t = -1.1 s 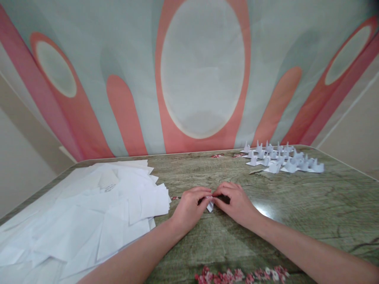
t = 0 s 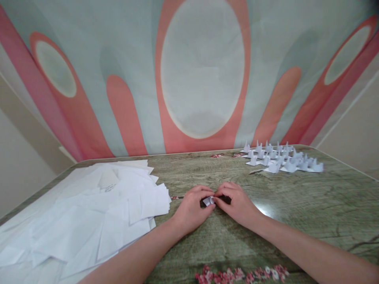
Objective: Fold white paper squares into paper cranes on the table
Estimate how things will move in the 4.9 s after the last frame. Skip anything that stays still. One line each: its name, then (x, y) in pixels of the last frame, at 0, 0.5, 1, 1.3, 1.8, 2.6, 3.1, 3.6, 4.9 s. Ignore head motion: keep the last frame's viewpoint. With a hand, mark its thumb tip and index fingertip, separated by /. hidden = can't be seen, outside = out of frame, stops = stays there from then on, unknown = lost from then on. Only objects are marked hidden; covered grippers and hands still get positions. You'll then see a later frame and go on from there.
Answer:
left hand: (213, 204)/(219, 199) (212, 203)/(219, 201) (212, 204)/(221, 202) (214, 206)/(220, 201) (224, 229)/(220, 203) (229, 252)/(221, 205) (219, 265)/(225, 216) (206, 207)/(209, 203) (205, 202)/(209, 203)
right hand: (215, 199)/(215, 202) (218, 202)/(215, 202) (220, 199)/(217, 202) (221, 199)/(218, 202) (223, 199)/(220, 201) (224, 200)/(214, 203) (225, 202)/(214, 203) (222, 207)/(214, 204) (215, 203)/(212, 203)

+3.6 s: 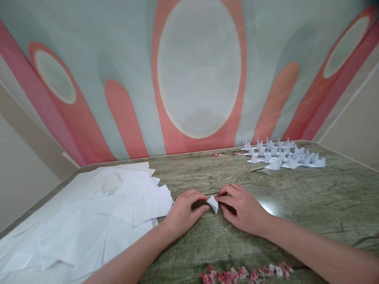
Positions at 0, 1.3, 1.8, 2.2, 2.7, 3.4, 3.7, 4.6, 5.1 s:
left hand: (208, 207)/(210, 202) (207, 202)/(211, 203) (211, 205)/(212, 202) (216, 204)/(215, 201) (212, 205)/(218, 202) (216, 203)/(215, 202) (216, 204)/(216, 203) (218, 208)/(215, 204) (215, 207)/(215, 204)
right hand: (224, 206)/(216, 203) (217, 203)/(214, 202) (216, 202)/(214, 202) (218, 201)/(216, 203) (217, 202)/(215, 203) (218, 205)/(216, 205) (219, 205)/(215, 204) (220, 205)/(213, 205) (220, 209)/(214, 207)

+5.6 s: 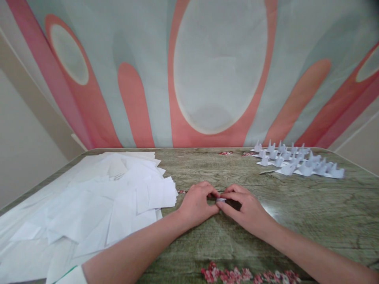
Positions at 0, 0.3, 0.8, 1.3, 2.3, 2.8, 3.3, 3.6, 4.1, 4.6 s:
left hand: (219, 206)/(220, 201) (219, 205)/(220, 200) (221, 203)/(222, 201) (219, 200)/(222, 201) (214, 204)/(221, 200) (214, 203)/(221, 199) (213, 203)/(221, 199) (211, 204)/(221, 199) (215, 217)/(220, 212) (212, 209)/(223, 199)
right hand: (221, 204)/(218, 202) (223, 202)/(220, 203) (224, 199)/(221, 203) (228, 202)/(220, 199) (229, 208)/(220, 206) (231, 212)/(219, 206) (233, 217)/(220, 211) (236, 225)/(220, 217) (233, 228)/(225, 220) (240, 202)/(230, 202)

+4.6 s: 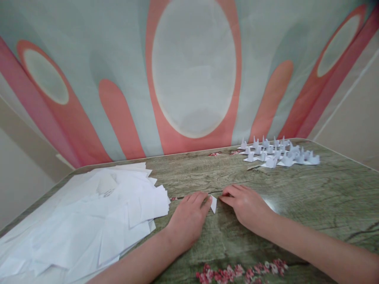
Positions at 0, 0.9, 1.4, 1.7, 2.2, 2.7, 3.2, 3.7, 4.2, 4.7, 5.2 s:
left hand: (204, 213)/(214, 201) (204, 214)/(214, 206) (211, 208)/(216, 207) (212, 206)/(215, 205) (211, 204)/(213, 204) (209, 202)/(212, 203) (214, 208)/(212, 202) (213, 206)/(210, 202) (213, 211)/(211, 201) (209, 209)/(212, 201) (209, 209)/(212, 200)
right hand: (230, 202)/(222, 203) (220, 208)/(212, 206) (218, 213)/(212, 205) (216, 216)/(210, 205) (216, 215)/(209, 205) (216, 215)/(209, 205) (216, 213)/(209, 206) (218, 207)/(209, 202) (217, 201)/(209, 195) (217, 198)/(213, 198) (215, 199)/(212, 198)

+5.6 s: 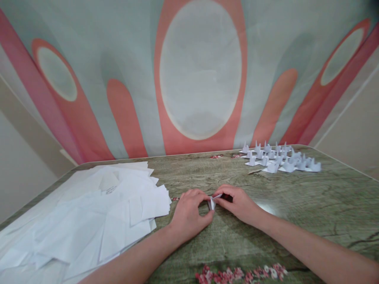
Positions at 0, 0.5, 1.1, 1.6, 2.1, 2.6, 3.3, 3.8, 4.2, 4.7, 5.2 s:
left hand: (211, 212)/(213, 203) (211, 212)/(213, 203) (213, 207)/(211, 203) (211, 207)/(213, 203) (212, 203)/(212, 203) (212, 202)/(213, 203) (211, 204)/(213, 204) (212, 204)/(213, 203) (212, 204)/(213, 204) (213, 204)/(214, 205) (212, 209)/(214, 210)

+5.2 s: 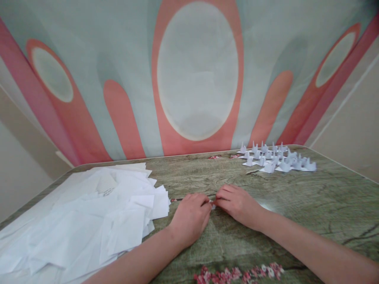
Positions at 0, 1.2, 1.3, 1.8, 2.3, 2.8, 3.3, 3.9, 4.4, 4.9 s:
partly folded white paper crane: (213, 205) (212, 203) (212, 205) (210, 211) (215, 224) (214, 222) (216, 224) stops
left hand: (211, 210)/(212, 210) (221, 229)/(218, 210) (221, 228)/(218, 210) (221, 233)/(221, 214) (222, 247)/(221, 225) (227, 256)/(224, 231) (231, 268)/(227, 244) (210, 241)/(213, 228) (206, 233)/(208, 224) (207, 230)/(209, 226)
right hand: (217, 205)/(215, 207) (222, 202)/(214, 205) (222, 200)/(213, 204) (219, 206)/(213, 202) (227, 226)/(215, 224) (228, 232)/(218, 224) (231, 230)/(216, 220) (230, 232)/(215, 226) (230, 233)/(215, 225) (224, 237)/(215, 230)

